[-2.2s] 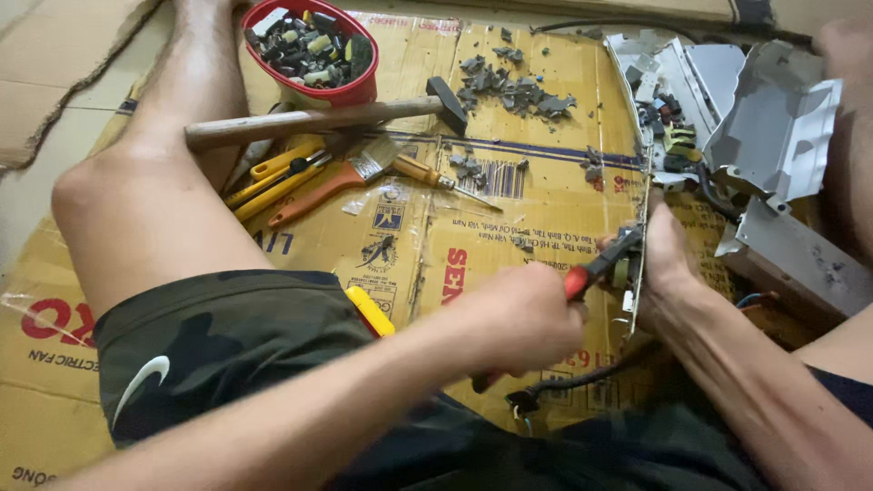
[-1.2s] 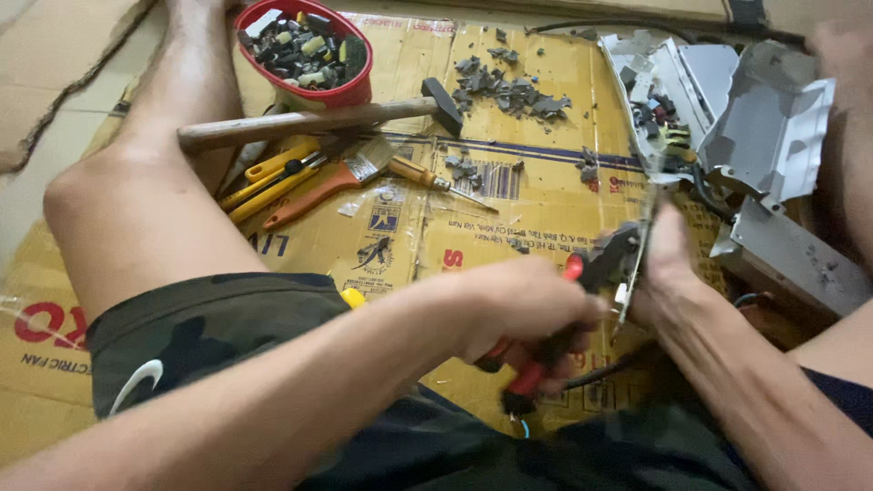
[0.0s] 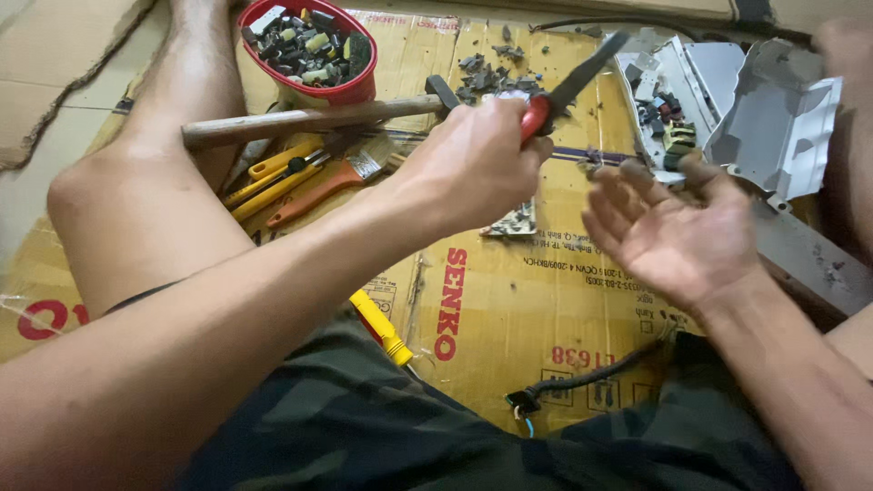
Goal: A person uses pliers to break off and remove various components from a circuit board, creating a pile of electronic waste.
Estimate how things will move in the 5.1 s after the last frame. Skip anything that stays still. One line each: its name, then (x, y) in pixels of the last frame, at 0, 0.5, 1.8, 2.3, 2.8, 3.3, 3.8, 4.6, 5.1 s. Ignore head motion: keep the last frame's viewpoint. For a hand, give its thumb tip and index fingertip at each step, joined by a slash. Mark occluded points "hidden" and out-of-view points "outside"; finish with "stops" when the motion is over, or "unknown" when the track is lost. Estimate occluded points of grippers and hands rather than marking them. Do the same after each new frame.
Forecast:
red and black pliers: (543, 112) (526, 230) (460, 282) (499, 287) (478, 281) (479, 237) (494, 258) (499, 277) (506, 267)
long circuit board: (510, 184) (510, 184) (510, 184) (538, 185) (581, 205) (569, 221) (567, 233) stops
left hand: (544, 143)/(534, 160) (542, 258)/(525, 279) (346, 58)/(327, 59) (511, 319)/(473, 269) (466, 299)/(444, 296) (455, 253)/(443, 249) (470, 270)/(452, 268) (510, 291)/(509, 304) (501, 293)/(489, 296)
right hand: (679, 157)/(636, 160) (590, 186)/(579, 199) (518, 172)/(544, 171) (540, 206)/(562, 207) (575, 202)/(582, 193) (553, 212)/(577, 209) (543, 261)/(571, 222) (533, 251)/(573, 226) (547, 264)/(574, 227)

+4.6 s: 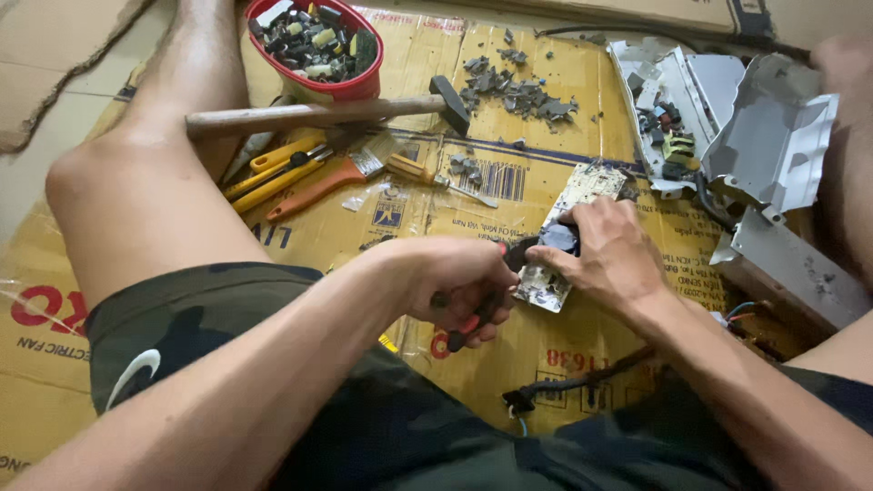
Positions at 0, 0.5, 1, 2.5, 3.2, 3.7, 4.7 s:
red and black pliers: (494, 280) (501, 270) (506, 266) (536, 298) (522, 265) (514, 253) (484, 264)
long circuit board: (569, 236) (565, 237) (570, 239) (584, 233) (582, 232) (588, 222) (558, 210)
left hand: (504, 294)/(503, 306) (496, 295)/(484, 298) (510, 303)/(497, 315) (556, 283)/(546, 302) (517, 294)/(500, 297) (486, 268)/(479, 261) (510, 259)/(516, 280)
right hand: (528, 254)/(568, 230) (541, 267)/(569, 232) (545, 268)/(569, 236) (569, 269)/(576, 221) (576, 276)/(582, 224) (573, 260)/(584, 179) (536, 222)/(601, 233)

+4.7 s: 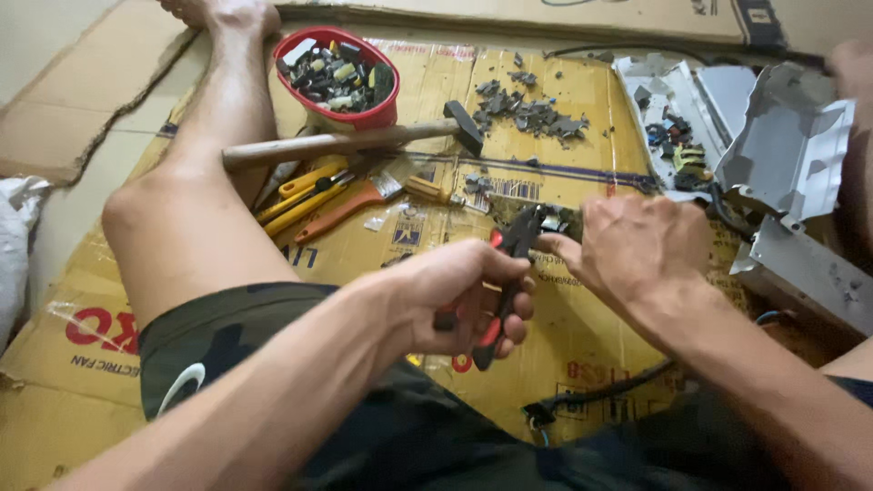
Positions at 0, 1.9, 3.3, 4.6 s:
red and black pliers: (502, 280) (539, 264) (512, 245) (526, 250)
long circuit board: (573, 226) (575, 240) (575, 248) (579, 263)
left hand: (527, 275)/(533, 295) (517, 274)/(507, 252) (500, 257)/(477, 232) (508, 268)/(504, 252)
right hand: (551, 239)/(616, 248) (586, 263)/(601, 285) (582, 268)/(589, 217) (584, 294)/(585, 260)

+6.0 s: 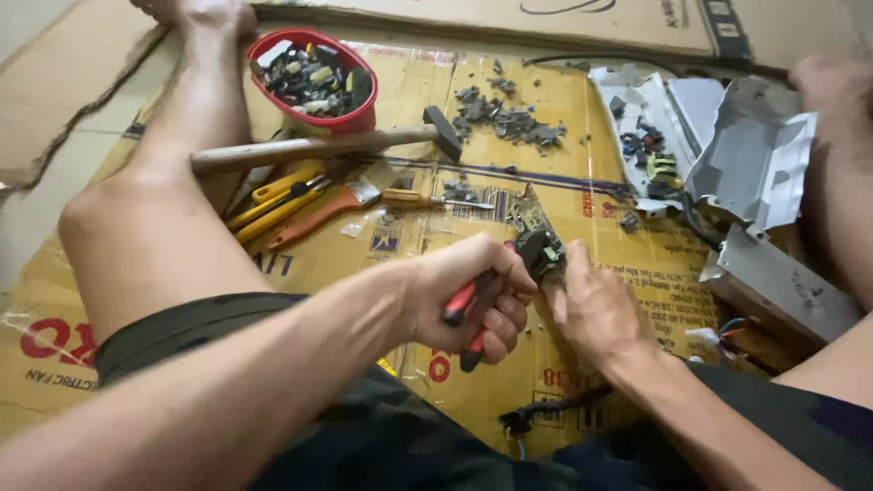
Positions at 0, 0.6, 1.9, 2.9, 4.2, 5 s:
red and black pliers: (491, 289) (577, 291) (486, 251) (489, 251) (510, 274) (478, 273)
long circuit board: (551, 262) (537, 239) (543, 260) (547, 265) (546, 254) (536, 251)
left hand: (526, 290)/(515, 298) (632, 264)/(616, 289) (461, 250)/(463, 238) (470, 283)/(469, 255) (517, 311)/(510, 319) (452, 292)/(440, 276)
right hand: (562, 292)/(557, 266) (556, 281)/(558, 285) (574, 284)/(555, 262) (551, 288)/(553, 254) (555, 287)/(557, 246) (543, 281)/(540, 260)

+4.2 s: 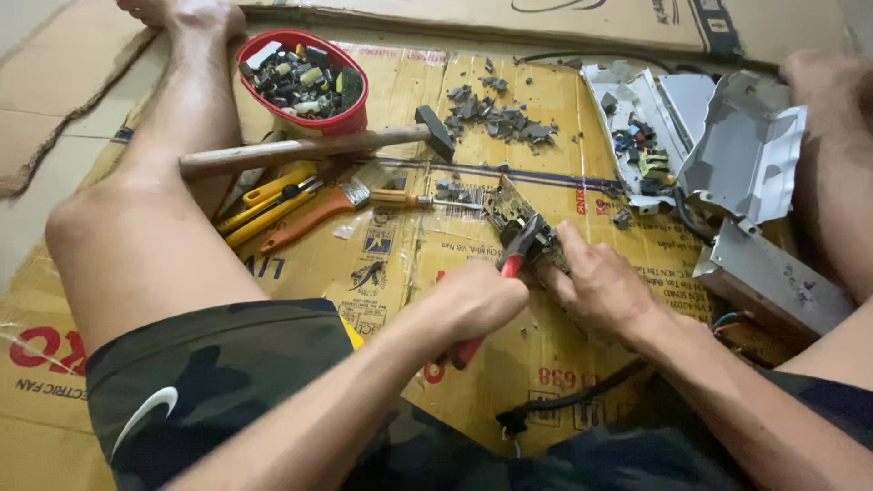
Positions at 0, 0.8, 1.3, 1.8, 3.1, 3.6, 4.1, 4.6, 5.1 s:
red and black pliers: (506, 271) (474, 270) (479, 271) (470, 237) (481, 232) (492, 235) (500, 244) (493, 240) (499, 278)
left hand: (513, 308)/(507, 317) (449, 290)/(436, 274) (468, 295)/(461, 288) (443, 248)/(452, 231) (457, 258)/(461, 234) (469, 254)/(465, 252) (491, 266)/(480, 270) (477, 262)/(469, 257) (532, 285)/(510, 282)
right hand: (552, 284)/(554, 243) (540, 278)/(538, 257) (537, 270)/(546, 292) (549, 276)/(547, 264) (549, 277)/(558, 252) (559, 279)/(563, 253) (559, 275)/(555, 252) (544, 279)/(556, 254) (546, 274)/(562, 248)

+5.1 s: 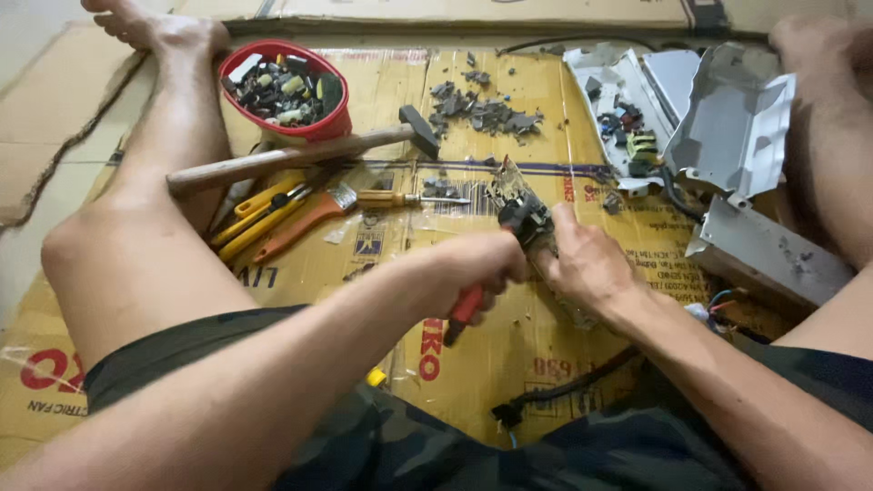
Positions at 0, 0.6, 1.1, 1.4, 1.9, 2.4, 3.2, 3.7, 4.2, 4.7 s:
red and black pliers: (488, 266) (486, 233) (504, 240) (488, 243) (485, 275) (503, 257) (418, 255) (418, 265) (369, 249) (387, 250)
long circuit board: (537, 235) (530, 224) (540, 217) (533, 218) (527, 216) (527, 219) (555, 243) (555, 225) (571, 220) (562, 232)
left hand: (521, 271)/(499, 269) (481, 253)/(465, 247) (515, 272)/(499, 282) (497, 270)/(489, 281) (523, 265)/(512, 268) (519, 278)/(509, 291) (437, 269)/(429, 282) (416, 280)/(412, 275) (381, 250)/(360, 225) (405, 229)/(381, 224)
right hand: (540, 259)/(555, 233) (549, 253)/(546, 232) (546, 260)/(555, 236) (547, 247)/(547, 235) (553, 256)/(547, 228) (549, 245)/(551, 223) (552, 254)/(580, 222) (534, 233)/(560, 204) (554, 238)/(555, 204) (532, 251)/(539, 224)

